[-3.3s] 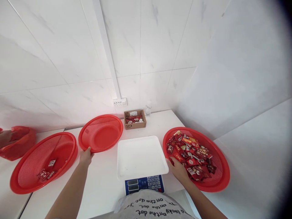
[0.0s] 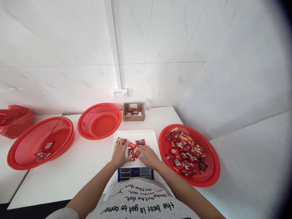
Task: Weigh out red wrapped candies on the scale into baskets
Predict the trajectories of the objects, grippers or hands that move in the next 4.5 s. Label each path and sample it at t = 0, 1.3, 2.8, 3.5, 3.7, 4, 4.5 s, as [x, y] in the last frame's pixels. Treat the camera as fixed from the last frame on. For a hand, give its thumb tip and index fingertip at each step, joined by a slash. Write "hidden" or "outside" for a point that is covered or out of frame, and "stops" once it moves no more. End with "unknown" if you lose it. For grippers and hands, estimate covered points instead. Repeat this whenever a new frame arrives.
red plastic basket: [100, 121] [100, 121] [100, 121] [100, 121] [100, 121] [100, 121] [95, 125]
handful of red wrapped candies: [128, 151] [132, 149] [135, 139] [134, 142] [133, 142] [133, 145] [133, 149]
handful of red and orange wrapped candies: [137, 147] [139, 150] [143, 145] [145, 146] [145, 146] [141, 144] [141, 144]
left hand: [133, 159]/[129, 142] [131, 157]/[129, 145] [143, 150]/[142, 139] [148, 154]/[146, 142] [146, 151]/[145, 142] [140, 143]/[137, 134] [105, 141]/[104, 141]
right hand: [139, 157]/[136, 148] [167, 158]/[166, 156] [161, 155]/[164, 149] stops

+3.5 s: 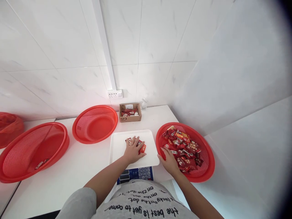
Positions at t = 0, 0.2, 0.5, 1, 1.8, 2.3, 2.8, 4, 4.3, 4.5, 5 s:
red plastic basket: [95, 124] [95, 124] [95, 124] [91, 129] stops
handful of red wrapped candies: [131, 143] [130, 143] [130, 146] [131, 150] [134, 149] [130, 145] [101, 135] [98, 137] stops
left hand: [145, 154]/[144, 142] [144, 151]/[143, 143] [137, 144]/[134, 135] [101, 144]/[100, 145] [136, 156]/[135, 142] [130, 144]/[132, 143] [99, 133]/[98, 133] [112, 134]/[108, 131] [144, 151]/[140, 137] [146, 152]/[144, 140] [142, 151]/[142, 149]

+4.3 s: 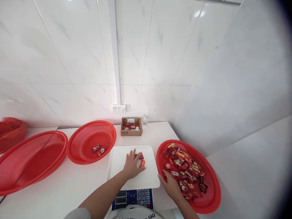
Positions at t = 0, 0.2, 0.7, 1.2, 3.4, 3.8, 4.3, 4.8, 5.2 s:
handful of red and orange wrapped candies: [141, 161] [142, 161] [142, 166] [108, 148] [104, 149] stops
left hand: [144, 169]/[140, 153] [146, 170]/[145, 157] [142, 168]/[143, 167] [111, 148]/[110, 147] [122, 166]/[124, 167] [126, 170]/[127, 170] [133, 172]/[134, 171] [133, 173]/[134, 173] [135, 174]/[134, 173]
right hand: [160, 174]/[161, 170] [160, 174]/[161, 170] [160, 174]/[161, 170] [159, 174]/[161, 170] [164, 172]/[163, 167] [170, 175]/[171, 163] [169, 173]/[169, 161] [183, 195]/[178, 175] [176, 180]/[169, 171]

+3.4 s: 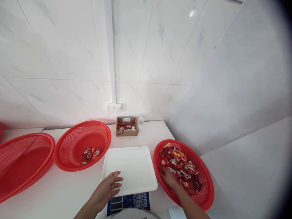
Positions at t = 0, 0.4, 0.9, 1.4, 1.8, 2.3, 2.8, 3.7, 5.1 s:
red candy packets with white labels: hidden hidden hidden hidden hidden [173, 170] [146, 167] [146, 167] [137, 166]
left hand: [118, 171]/[120, 172] [123, 175]/[124, 174] [130, 176]/[130, 175] [131, 178]/[131, 177] [132, 178]/[131, 177] [129, 180]/[129, 178] [128, 181]/[127, 179] [128, 178]/[128, 178] [141, 185]/[142, 170]
right hand: [160, 171]/[159, 166] [166, 174]/[167, 162] [165, 173]/[165, 160] [178, 194]/[173, 174] [172, 180]/[165, 171] [170, 170]/[168, 168] [164, 164]/[160, 155] [164, 180]/[162, 174] [149, 172]/[147, 171]

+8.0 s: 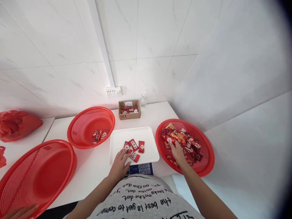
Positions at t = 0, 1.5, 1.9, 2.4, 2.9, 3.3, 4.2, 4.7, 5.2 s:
red candy packets with white labels: [130, 145] [131, 138] [128, 137] [131, 139] [130, 141] [130, 143] [130, 143] [132, 141] [131, 140]
bunch of red candy packets: [139, 150] [139, 145] [137, 140] [137, 140] [137, 143] stops
left hand: [129, 161]/[131, 155] [141, 152]/[143, 143] [136, 140]/[133, 131] [140, 148]/[141, 138] [140, 145]/[139, 135] [122, 132]/[118, 127] [120, 138]/[118, 131] [139, 155]/[136, 138] [132, 145]/[133, 143]
right hand: [169, 141]/[167, 141] [159, 151]/[160, 145] stops

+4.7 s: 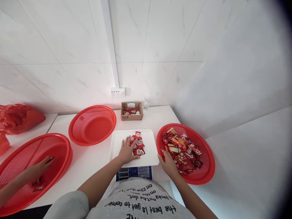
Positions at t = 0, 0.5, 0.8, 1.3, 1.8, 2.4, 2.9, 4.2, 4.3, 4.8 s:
red candy packets with white labels: [133, 142] [132, 141] [127, 142] [90, 130] stops
bunch of red candy packets: [140, 145] [140, 145] [140, 145] [140, 145] [143, 144] [122, 136] [103, 131] [104, 125] stops
left hand: [139, 157]/[137, 140] [133, 146]/[134, 145] [127, 145]/[128, 144] [114, 127]/[109, 121] [145, 149]/[145, 142] [123, 131]/[123, 132] [103, 125]/[97, 121] [130, 148]/[128, 146] [130, 149]/[128, 147] [130, 151]/[129, 150]
right hand: [160, 155]/[161, 150] [160, 155]/[161, 150] [160, 155]/[161, 150] [159, 155]/[161, 150] [159, 155]/[160, 150] [160, 154]/[160, 150] [166, 153]/[165, 151] [169, 145]/[172, 135] [172, 141]/[175, 132] [173, 145]/[174, 142]

